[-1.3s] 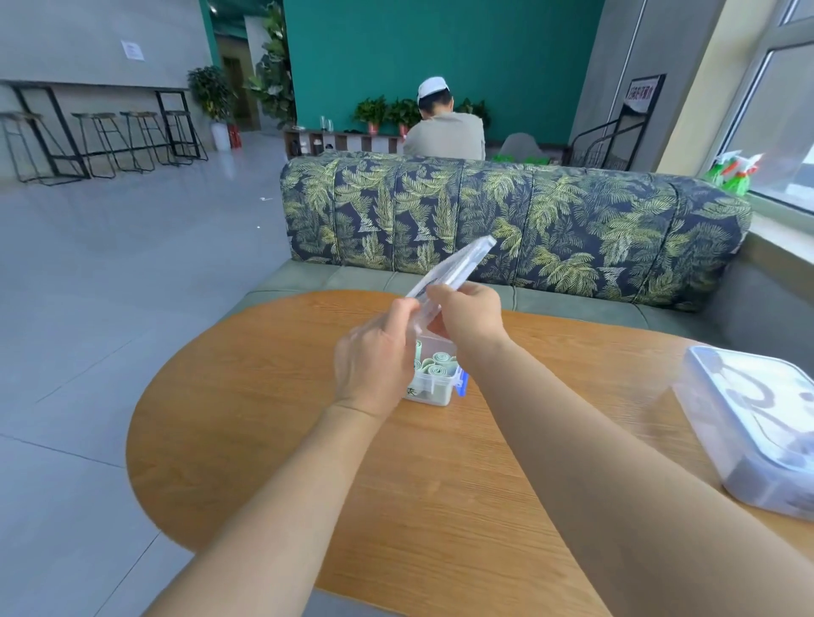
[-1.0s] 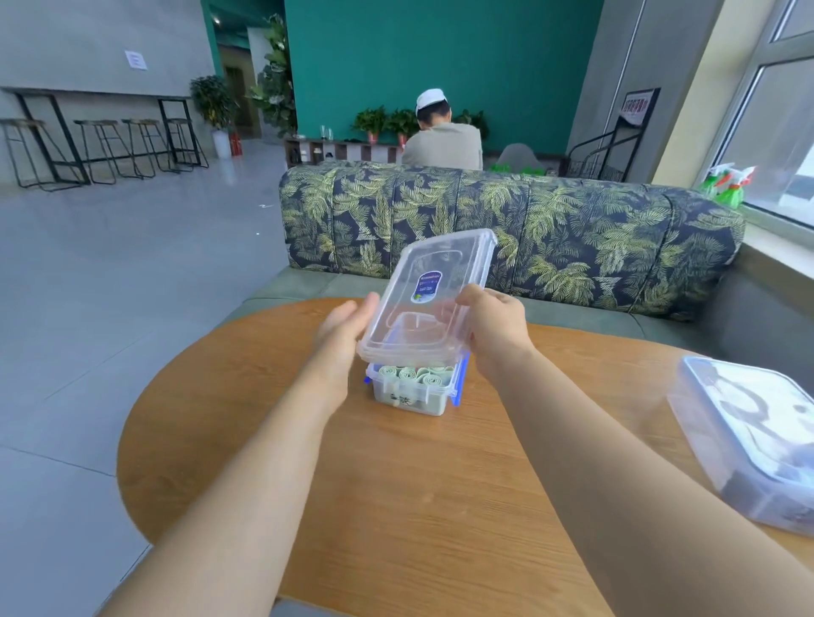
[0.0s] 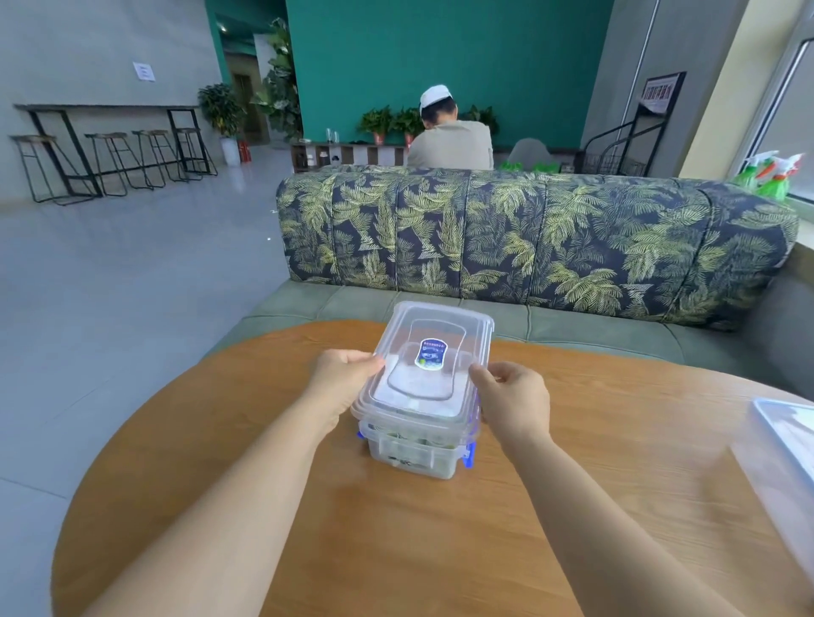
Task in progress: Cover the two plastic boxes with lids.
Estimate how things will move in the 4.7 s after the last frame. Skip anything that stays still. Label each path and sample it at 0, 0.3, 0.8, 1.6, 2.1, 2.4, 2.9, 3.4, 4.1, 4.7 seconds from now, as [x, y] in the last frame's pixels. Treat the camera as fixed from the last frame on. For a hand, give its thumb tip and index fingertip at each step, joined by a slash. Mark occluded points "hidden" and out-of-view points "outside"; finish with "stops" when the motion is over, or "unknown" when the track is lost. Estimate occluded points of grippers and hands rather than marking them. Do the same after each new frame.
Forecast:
clear plastic lid with blue label: [429, 363] [429, 375] [429, 382] [424, 390] [427, 393] [430, 395] [434, 395] [435, 394] [431, 397] [428, 397]
left hand: [384, 357]/[381, 355] [386, 368]/[381, 369] [386, 372]/[380, 373] [384, 383]/[376, 382] [386, 391]/[379, 395] [399, 386]/[391, 358] [461, 418]/[456, 378] [462, 418]/[455, 381] [444, 403]/[433, 369] [390, 407]/[387, 418]
right hand: [474, 363]/[477, 371] [474, 376]/[473, 393] [473, 387]/[484, 411] [471, 395]/[482, 415] [474, 397]/[487, 414] [475, 394]/[482, 414] [469, 405]/[477, 427] [475, 411]/[475, 422] [479, 401]/[480, 412] [426, 416]/[422, 399]

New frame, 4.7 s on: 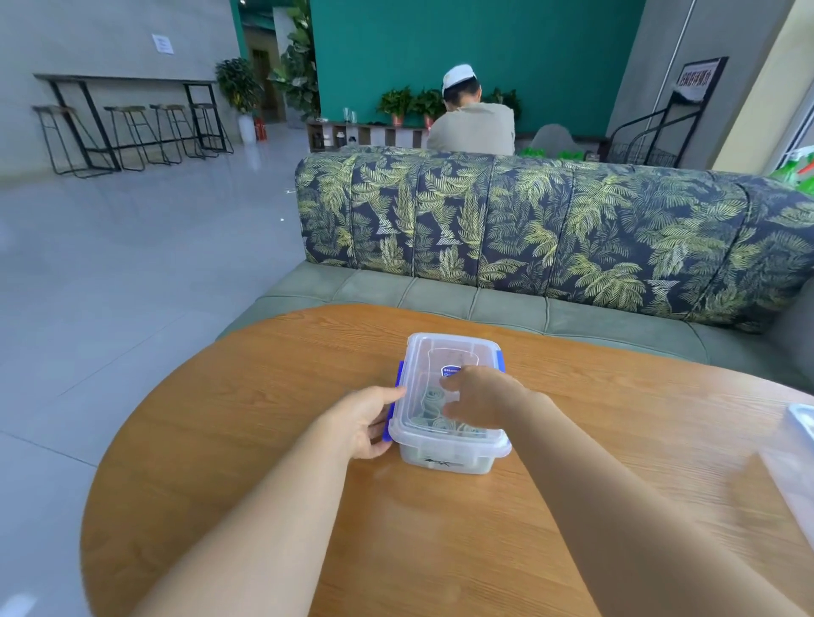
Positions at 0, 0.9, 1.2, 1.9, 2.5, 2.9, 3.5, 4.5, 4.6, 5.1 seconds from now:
clear plastic lid with blue label: [450, 385] [451, 386] [450, 385] [505, 392] [659, 441] [710, 461] [713, 466] [736, 477] [736, 475] [729, 471]
small clear box with blue latches: [448, 419] [448, 418] [447, 416] [505, 427] [670, 484] [723, 507] [726, 510] [749, 522] [748, 520] [740, 515]
large clear box with blue-rimmed lid: [797, 464] [797, 464] [797, 464] [797, 464] [797, 464] [797, 464] [797, 464] outside outside outside
left hand: [411, 393]/[408, 405] [402, 382]/[398, 389] [416, 377]/[395, 377] [459, 403]/[463, 400] [603, 455]/[607, 456] [649, 471]/[646, 471] [655, 477]/[649, 474] [721, 502]/[674, 468] [721, 502]/[674, 468] [705, 491]/[663, 461]
right hand: [448, 404]/[443, 387] [445, 408]/[446, 394] [451, 401]/[455, 370] [560, 425]/[543, 417] [738, 474]/[730, 472] [794, 499]/[785, 498] [797, 500]/[783, 491] outside outside outside

